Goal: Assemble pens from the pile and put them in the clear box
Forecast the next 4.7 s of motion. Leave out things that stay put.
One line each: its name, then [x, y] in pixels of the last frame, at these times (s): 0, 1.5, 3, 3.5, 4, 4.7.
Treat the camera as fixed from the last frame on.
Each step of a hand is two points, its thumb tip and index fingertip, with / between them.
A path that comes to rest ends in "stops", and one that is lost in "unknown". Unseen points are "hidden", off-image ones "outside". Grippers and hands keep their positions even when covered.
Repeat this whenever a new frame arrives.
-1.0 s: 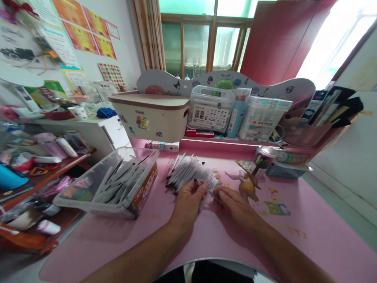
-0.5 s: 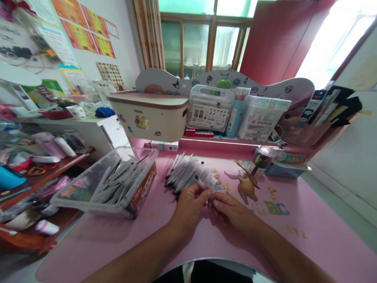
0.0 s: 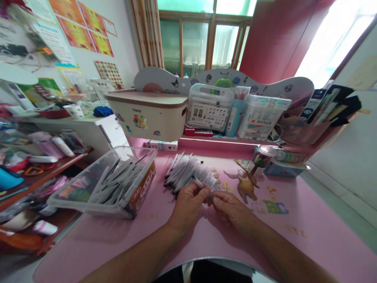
translucent gel pen: [204, 189] [199, 188] [198, 188] [195, 186] [173, 180] [212, 228]
left hand: [212, 187]/[210, 193] [207, 184]/[210, 188] [205, 184]/[208, 188] [199, 182]/[203, 189] [185, 175]/[183, 170] [217, 206]/[220, 206]
right hand: [212, 196]/[209, 205] [221, 182]/[221, 194] [219, 185]/[221, 198] [219, 196]/[219, 194] [221, 184]/[227, 191] [213, 207]/[207, 214]

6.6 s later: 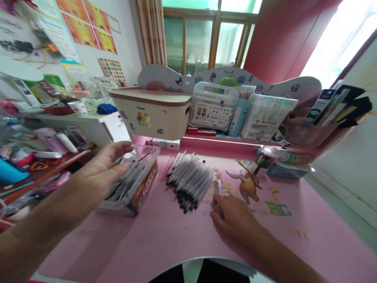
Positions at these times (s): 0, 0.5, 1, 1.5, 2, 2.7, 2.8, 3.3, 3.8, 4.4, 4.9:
translucent gel pen: [219, 191] [220, 182] [205, 196] [203, 192] [201, 191] [209, 201] [207, 193] [201, 192] [200, 190] stops
left hand: [133, 160]/[135, 147] [214, 205]/[218, 189] [215, 197]/[220, 200] [214, 193]/[214, 201] [213, 193]/[213, 201] [216, 195]/[219, 195] [217, 199]/[218, 187] [212, 190]/[214, 191] [210, 187]/[211, 190] stops
right hand: [216, 212]/[218, 212] [224, 201]/[222, 196] [221, 200]/[216, 194] [212, 203]/[201, 195] [212, 204]/[207, 210] [226, 186]/[227, 189] [225, 187]/[228, 190] [221, 186]/[225, 200] unknown

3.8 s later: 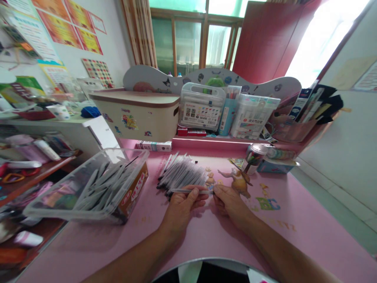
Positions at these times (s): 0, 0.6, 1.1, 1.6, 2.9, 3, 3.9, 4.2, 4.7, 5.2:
translucent gel pen: [191, 191] [190, 191] [190, 190] [191, 191] [187, 188] [189, 189] [201, 217] [188, 184] hidden hidden
left hand: [201, 188]/[203, 190] [199, 187]/[202, 189] [199, 187]/[202, 189] [200, 187]/[203, 190] [201, 188]/[196, 187] [201, 188]/[199, 194] [206, 199]/[209, 206] [196, 186]/[196, 197] unknown

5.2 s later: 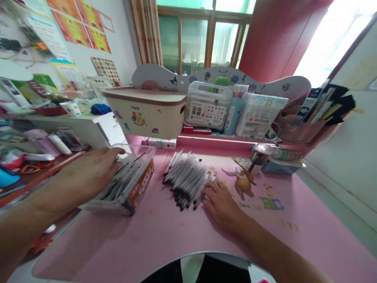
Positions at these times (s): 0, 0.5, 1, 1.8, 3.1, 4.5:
translucent gel pen: [203, 194] [210, 184] [209, 183] [201, 190] [198, 216] [196, 185]
left hand: [127, 160]/[131, 158] [208, 204]/[218, 203] [209, 193]/[206, 183] [205, 182]/[206, 194] [214, 195]/[214, 201] [202, 181]/[203, 184]
right hand: [205, 200]/[201, 201] [209, 198]/[205, 200] [213, 191]/[209, 191] [206, 197]/[205, 206] [215, 185]/[220, 202] [215, 186]/[220, 193]

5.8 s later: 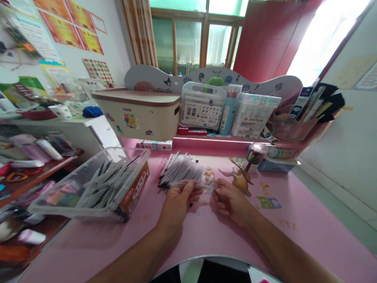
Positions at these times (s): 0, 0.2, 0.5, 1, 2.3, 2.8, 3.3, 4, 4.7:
translucent gel pen: [191, 186] [191, 186] [167, 178] [183, 188] [187, 206] [97, 150] hidden hidden hidden
translucent gel pen: hidden hidden hidden hidden hidden [202, 206] [202, 196] [204, 186] [202, 188]
left hand: [196, 180]/[196, 184] [195, 181]/[197, 185] [166, 173]/[174, 175] [197, 182]/[196, 192] [198, 203]/[198, 193] [109, 159]/[110, 150] unknown
right hand: [215, 192]/[219, 190] [216, 193]/[216, 189] [215, 187]/[221, 193] [207, 197]/[206, 205] [206, 196]/[199, 194] [208, 201]/[204, 202] [207, 198]/[202, 198] [210, 194]/[205, 201] [208, 196]/[207, 204]

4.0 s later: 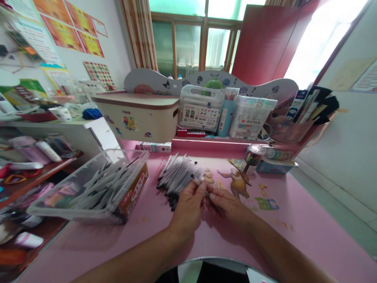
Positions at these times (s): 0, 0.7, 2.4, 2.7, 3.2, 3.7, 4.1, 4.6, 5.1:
translucent gel pen: [202, 187] [200, 189] [197, 219] [201, 189] [195, 187] [194, 186] [192, 186] stops
left hand: [209, 181]/[209, 190] [204, 181]/[203, 193] [216, 195]/[213, 199] [214, 198]/[212, 187] [206, 185]/[206, 186] [204, 184]/[204, 186] [203, 183]/[203, 186] [203, 183]/[203, 186] [199, 181]/[200, 185]
right hand: [208, 195]/[204, 202] [206, 197]/[205, 205] [214, 183]/[219, 199] [217, 177]/[220, 193] [214, 182]/[214, 194] [213, 184]/[213, 192] [212, 184]/[212, 193] [211, 185]/[213, 196] [211, 189]/[215, 193]

